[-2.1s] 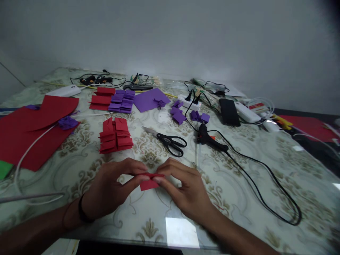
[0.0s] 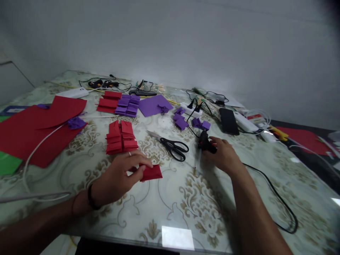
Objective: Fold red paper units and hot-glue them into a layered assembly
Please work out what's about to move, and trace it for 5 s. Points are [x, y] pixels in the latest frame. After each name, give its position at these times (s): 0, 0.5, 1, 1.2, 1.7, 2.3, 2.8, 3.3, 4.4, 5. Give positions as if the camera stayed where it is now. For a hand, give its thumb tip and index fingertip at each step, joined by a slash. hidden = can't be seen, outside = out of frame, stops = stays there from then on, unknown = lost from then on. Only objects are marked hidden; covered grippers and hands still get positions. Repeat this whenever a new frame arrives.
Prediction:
small folded red paper unit: [151, 173] [145, 172] [148, 164] [150, 165] [150, 165] [149, 165] [149, 165] [147, 164] [145, 159] [144, 158]
black hot glue gun: [208, 145] [219, 139] [212, 156] [206, 170] [180, 177] [178, 176] [178, 176] [181, 174] [187, 168] [187, 167]
left hand: [143, 166]/[151, 169] [136, 160]/[141, 173] [145, 169]/[153, 158] [145, 169]/[155, 157] [147, 171]/[158, 159] [146, 171]/[157, 158] [147, 171]/[157, 158] [143, 168]/[155, 155] [140, 164]/[151, 150] [140, 163]/[150, 150]
right hand: [205, 150]/[207, 139] [214, 145]/[217, 137] unknown

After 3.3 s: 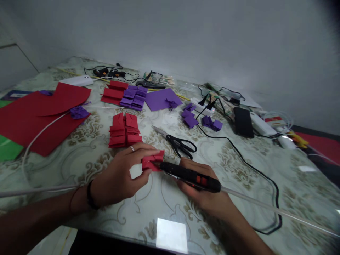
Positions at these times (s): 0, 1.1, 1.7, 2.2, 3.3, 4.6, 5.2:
small folded red paper unit: [152, 161] [150, 156] [150, 155] [149, 154] [151, 158] [158, 176] [160, 178]
black hot glue gun: [191, 177] [198, 171] [199, 170] [197, 171] [223, 147] [236, 152] [236, 152]
left hand: [147, 166]/[162, 153] [144, 161]/[158, 147] [144, 160]/[157, 147] [144, 159]/[157, 146] [150, 168]/[156, 148] [157, 176]/[159, 173] [158, 175]/[160, 177]
right hand: [175, 175]/[189, 186] [181, 170]/[196, 180] [179, 167]/[196, 180] [178, 169]/[192, 179] [219, 144]/[214, 142] [166, 171]/[168, 178] [165, 173]/[165, 178]

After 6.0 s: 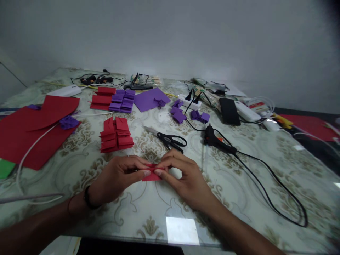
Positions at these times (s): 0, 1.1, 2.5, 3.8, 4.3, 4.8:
left hand: [150, 172]/[153, 173] [146, 171]/[145, 175] [144, 166]/[142, 173] [147, 171]/[153, 168] [150, 182]/[153, 173] [146, 171]/[148, 171]

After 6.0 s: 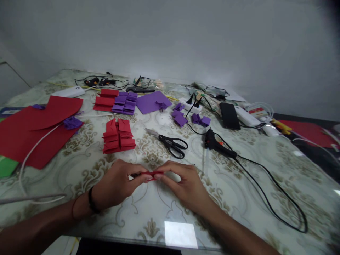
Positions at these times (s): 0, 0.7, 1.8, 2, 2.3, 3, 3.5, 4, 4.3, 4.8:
small folded red paper unit: [153, 175] [152, 178] [155, 176] [156, 173] [153, 169] [148, 166] [146, 165] [144, 165] [142, 166] [142, 171]
left hand: [150, 175]/[151, 181] [149, 175]/[150, 183] [148, 172]/[151, 175] [147, 172]/[153, 170] [148, 169]/[153, 166] [146, 167]/[144, 169] [144, 168]/[142, 169] [139, 166]/[139, 161] [135, 168]/[143, 159] [137, 164]/[141, 167]
right hand: [156, 174]/[152, 175] [156, 176]/[152, 178] [156, 178]/[154, 176] [155, 178]/[153, 170] [155, 177]/[154, 164] [152, 169]/[154, 164] [149, 169]/[155, 176] [153, 170]/[156, 173] [152, 171]/[156, 173] [149, 169]/[147, 167]

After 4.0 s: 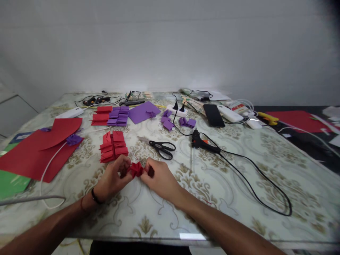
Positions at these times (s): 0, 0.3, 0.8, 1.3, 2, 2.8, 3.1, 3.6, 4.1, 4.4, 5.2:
small folded red paper unit: [137, 169] [135, 170] [136, 176] [139, 173] [137, 173] [137, 173] [137, 174] [142, 174] [143, 178] [142, 175] [141, 167]
layered red paper assembly: [114, 146] [114, 146] [114, 146] [114, 146] [114, 146] [114, 146] [114, 146] [114, 145] [121, 150] [126, 157] [130, 171]
left hand: [132, 171]/[131, 167] [129, 173]/[136, 164] [131, 170]/[135, 172] [134, 170]/[135, 175] [132, 172]/[141, 167] [130, 169]/[134, 171] [127, 170]/[128, 172] [120, 152]/[124, 147] [123, 157]/[126, 150] [129, 167]/[134, 158] [136, 177]/[138, 172]
right hand: [144, 173]/[147, 175] [145, 174]/[147, 176] [143, 173]/[140, 171] [144, 170]/[139, 166] [139, 181]/[136, 174] [144, 177]/[138, 167] [146, 173]/[141, 164] [149, 172]/[140, 168] [149, 173]/[139, 166] [147, 164]/[143, 167] [146, 165]/[145, 166]

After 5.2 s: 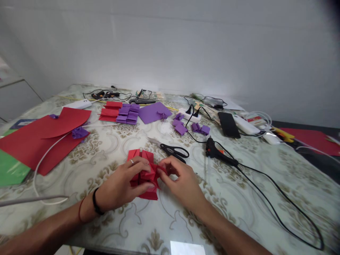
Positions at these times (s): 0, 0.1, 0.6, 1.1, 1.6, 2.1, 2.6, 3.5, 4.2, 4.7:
small folded red paper unit: [155, 171] [153, 172] [151, 172] [151, 174] [151, 173] [151, 174] [152, 171] [148, 178] [148, 177] [151, 175]
left hand: [148, 182]/[151, 176] [148, 179]/[150, 177] [147, 171]/[148, 170] [148, 176]/[147, 175] [146, 177]/[149, 167] [147, 172]/[148, 173] [144, 171]/[148, 163] [142, 180]/[147, 179] [139, 178]/[147, 176] [146, 170]/[149, 173]
right hand: [160, 169]/[159, 170] [158, 171]/[158, 172] [156, 171]/[155, 174] [152, 176]/[155, 180] [152, 175]/[153, 167] [150, 178]/[151, 178] [153, 169]/[154, 167] [152, 181]/[149, 179] [154, 179]/[148, 178] [160, 168]/[156, 165]

